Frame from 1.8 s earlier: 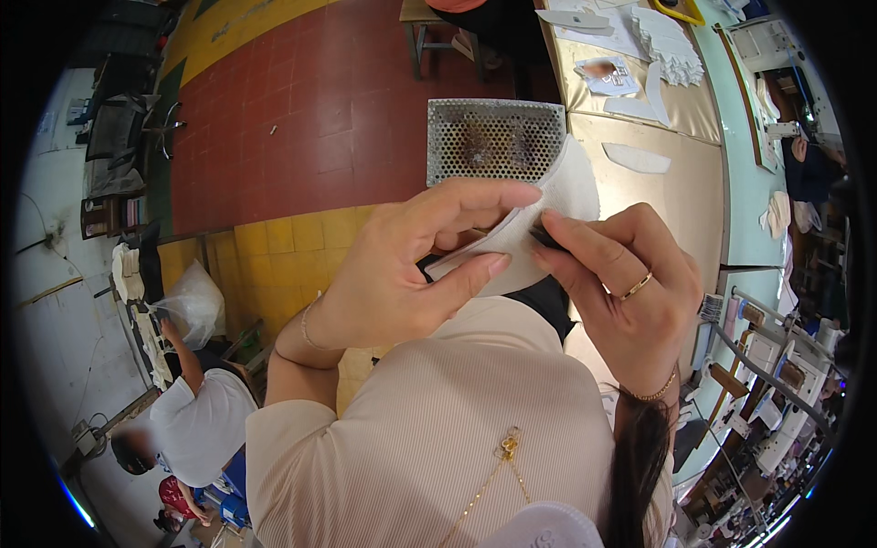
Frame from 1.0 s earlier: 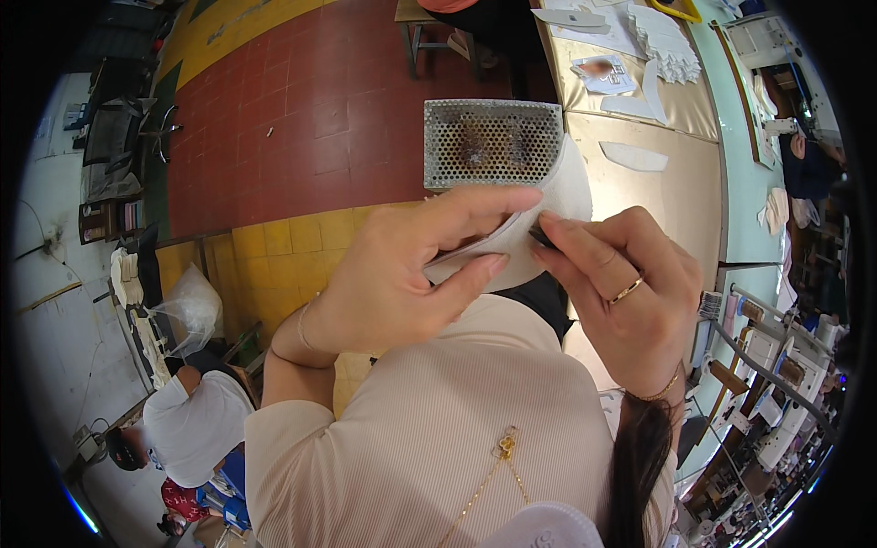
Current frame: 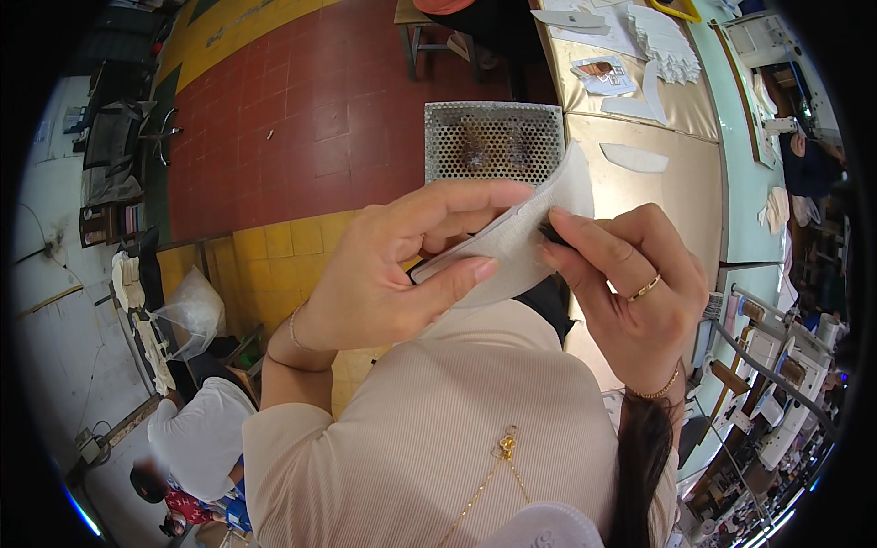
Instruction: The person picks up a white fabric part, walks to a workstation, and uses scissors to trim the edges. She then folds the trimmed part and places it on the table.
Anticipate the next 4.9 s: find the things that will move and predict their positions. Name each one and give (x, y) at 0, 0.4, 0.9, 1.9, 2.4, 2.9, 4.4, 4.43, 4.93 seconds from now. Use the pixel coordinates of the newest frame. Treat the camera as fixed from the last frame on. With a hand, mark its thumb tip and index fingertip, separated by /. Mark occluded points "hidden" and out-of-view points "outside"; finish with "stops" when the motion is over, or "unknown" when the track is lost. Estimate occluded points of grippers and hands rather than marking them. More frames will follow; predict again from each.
grey-and-white fabric shoe panel with dark patch: (523, 240) (524, 237) (518, 245) (539, 251) (540, 236) (555, 197) (491, 203) (491, 210) (523, 190)
small dark thread snips: (555, 236) (552, 231) (581, 248) (563, 248) (584, 245) (630, 268) (578, 306) (578, 309) (593, 289)
left hand: (489, 262)/(518, 180) (485, 259)/(522, 191) (486, 268)/(506, 187) (504, 281)/(521, 216) (505, 257)/(511, 178) (490, 239)/(511, 179) (512, 298)/(529, 269) (511, 300)/(528, 276) (530, 283)/(547, 243)
right hand: (556, 250)/(562, 210) (553, 248)/(565, 210) (563, 248)/(576, 213) (563, 262)/(581, 229) (559, 269)/(591, 216) (576, 260)/(574, 247) (550, 314)/(574, 256) (550, 318)/(572, 262) (576, 291)/(590, 243)

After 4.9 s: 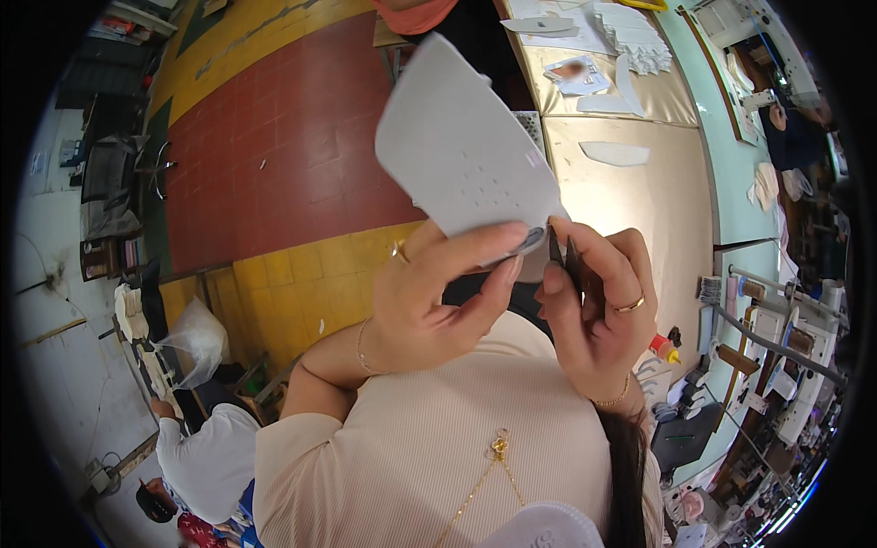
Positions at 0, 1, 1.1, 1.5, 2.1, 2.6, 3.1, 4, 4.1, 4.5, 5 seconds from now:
grey-and-white fabric shoe panel with dark patch: (486, 178) (563, 229) (574, 226) (563, 189) (570, 236) (556, 226) (577, 245) (565, 236) (563, 238) (558, 234) (567, 245)
small dark thread snips: (569, 267) (749, 363) (747, 369) (754, 332) (642, 302) (711, 265) (654, 281) (600, 300) (598, 299) (636, 295) (626, 290)
left hand: (505, 268)/(512, 222) (572, 260)/(578, 186) (561, 244)/(569, 176) (566, 231)/(573, 156) (552, 284)/(577, 209) (550, 280)/(569, 193) (551, 305)/(581, 226) (553, 297)/(575, 204) (551, 296)/(574, 204) (543, 296)/(566, 207) (541, 298)/(571, 206)
right hand: (554, 273)/(557, 221) (766, 376)/(795, 335) (774, 389)/(800, 355) (748, 322)/(771, 301) (648, 291)/(637, 298) (705, 246)/(709, 246) (581, 272)/(613, 252) (609, 316)/(593, 257) (608, 316)/(589, 256) (602, 289)/(598, 250) (602, 290)/(598, 238)

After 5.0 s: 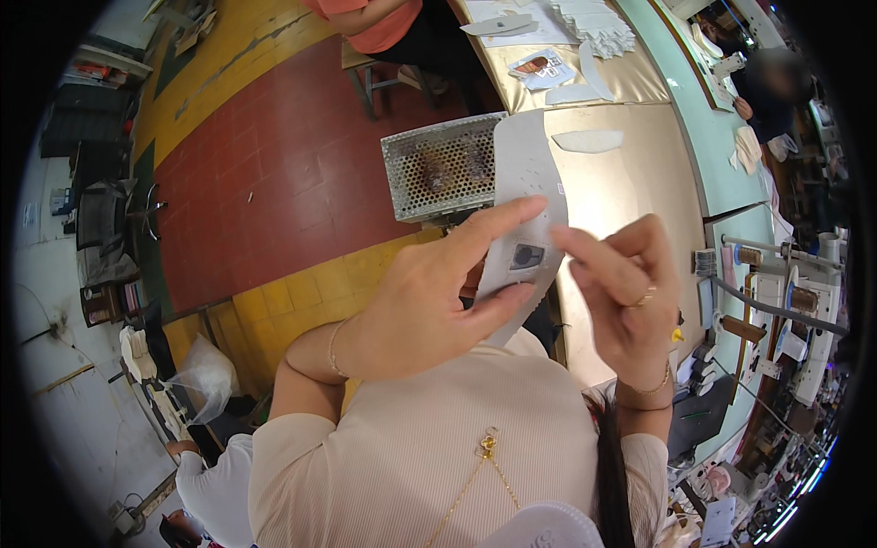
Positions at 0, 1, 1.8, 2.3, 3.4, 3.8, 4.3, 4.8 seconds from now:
grey-and-white fabric shoe panel with dark patch: (528, 238) (550, 224) (561, 218) (558, 223) (537, 231) (536, 230) (527, 222) (521, 226)
small dark thread snips: (592, 274) (577, 281) (577, 277) (583, 277) (595, 275) (600, 262) (567, 272) (632, 278)
left hand: (512, 294)/(525, 200) (533, 292)/(541, 186) (533, 285)/(552, 197) (542, 285)/(552, 195) (522, 285)/(532, 200) (504, 283)/(525, 209) (504, 277)/(519, 198) (508, 282)/(515, 197)
right hand: (571, 278)/(550, 227) (568, 284)/(551, 249) (580, 283)/(567, 236) (581, 282)/(574, 238) (584, 280)/(574, 236) (586, 270)/(582, 225) (566, 279)/(551, 236) (594, 271)/(608, 221)

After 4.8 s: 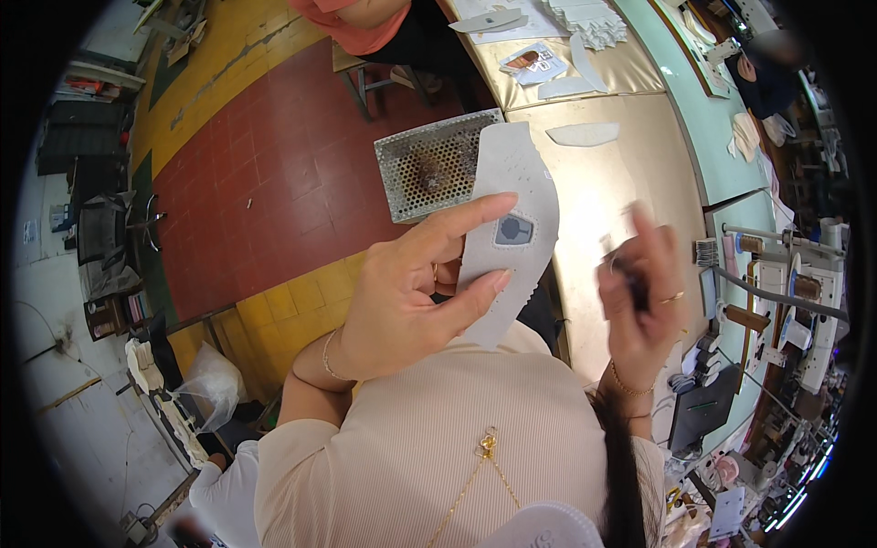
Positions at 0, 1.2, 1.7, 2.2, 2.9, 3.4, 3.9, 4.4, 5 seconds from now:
grey-and-white fabric shoe panel with dark patch: (513, 229) (530, 230) (560, 244) (574, 238) (582, 284) (599, 319) (597, 340) (561, 314) (653, 295)
grey-and-white fabric shoe panel with dark patch: hidden hidden hidden (344, 255) (344, 255) (344, 255) (536, 158) (597, 150) (636, 226)
small dark thread snips: (630, 278) (663, 272) (645, 233) (607, 276) (714, 240) (730, 249) (587, 148) (628, 145) (738, 262)
left hand: (501, 286)/(506, 199) (502, 294)/(483, 166) (531, 300)/(524, 179) (536, 301)/(540, 193) (556, 319)/(577, 226) (554, 355)/(598, 277) (544, 369)/(600, 303) (520, 345)/(552, 272) (666, 275)/(671, 254)
right hand: (591, 272)/(603, 221) (639, 262)/(670, 224) (627, 230)/(629, 210) (599, 286)/(598, 244) (694, 239)/(713, 204) (706, 222)/(704, 214) (571, 156)/(575, 143) (610, 150)/(608, 156) (715, 265)/(702, 258)

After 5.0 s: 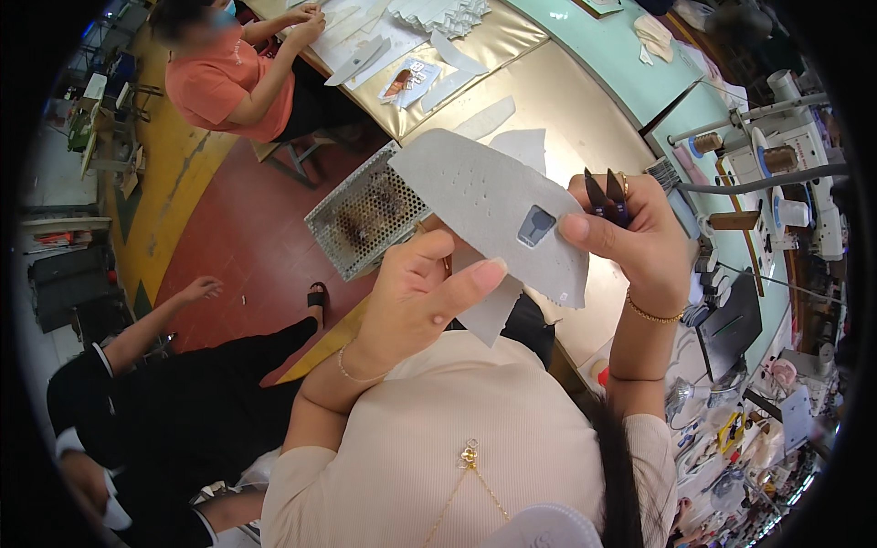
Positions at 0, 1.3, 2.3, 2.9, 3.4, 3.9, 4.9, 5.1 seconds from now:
grey-and-white fabric shoe panel with dark patch: (491, 295) (499, 246) (512, 293) (504, 302) (505, 298) (504, 293) stops
grey-and-white fabric shoe panel with dark patch: (499, 212) (573, 206) (531, 257) (525, 258) (525, 254) stops
small dark thread snips: (607, 201) (618, 297) (617, 251) (614, 244) stops
left hand: (493, 270)/(507, 239) (503, 267)/(519, 250) (527, 297)/(535, 265) (506, 272)/(517, 257) (513, 267)/(520, 252) stops
right hand: (562, 227)/(561, 219) (586, 269)/(588, 259) (584, 269)/(594, 253) (582, 255)/(593, 261) (583, 250)/(589, 255) (584, 248)/(584, 254) (588, 243)/(587, 259) (591, 241)/(588, 260)

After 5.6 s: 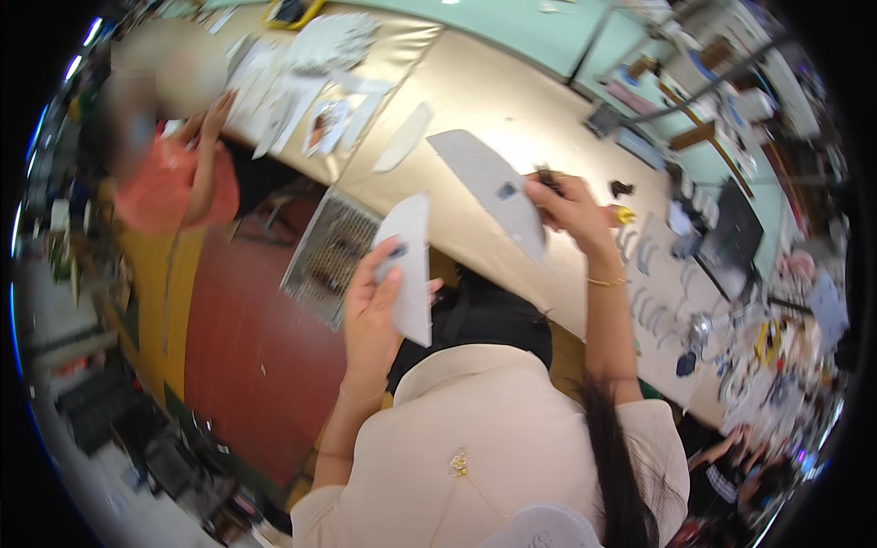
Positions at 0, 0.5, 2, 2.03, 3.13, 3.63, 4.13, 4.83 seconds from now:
grey-and-white fabric shoe panel with dark patch: (408, 267) (435, 241) (462, 259) (456, 261) (442, 271) (447, 280) (444, 286) (464, 250)
small dark thread snips: (548, 181) (557, 234) (548, 322) (545, 320) (484, 267) (506, 247) (565, 240) (565, 240)
left hand: (399, 270)/(398, 242) (428, 252)/(418, 217) (444, 267)/(439, 270) (443, 268)/(437, 271) (432, 283)/(432, 275) (432, 295)/(436, 298) (436, 288)/(445, 289) (435, 282)/(447, 282)
right hand: (525, 185)/(520, 193) (500, 209)/(492, 222) (460, 275)/(468, 271) (457, 274)/(466, 269) (457, 265)/(455, 272) (484, 244)/(481, 249) (530, 251)/(545, 230) (467, 258)/(460, 251)

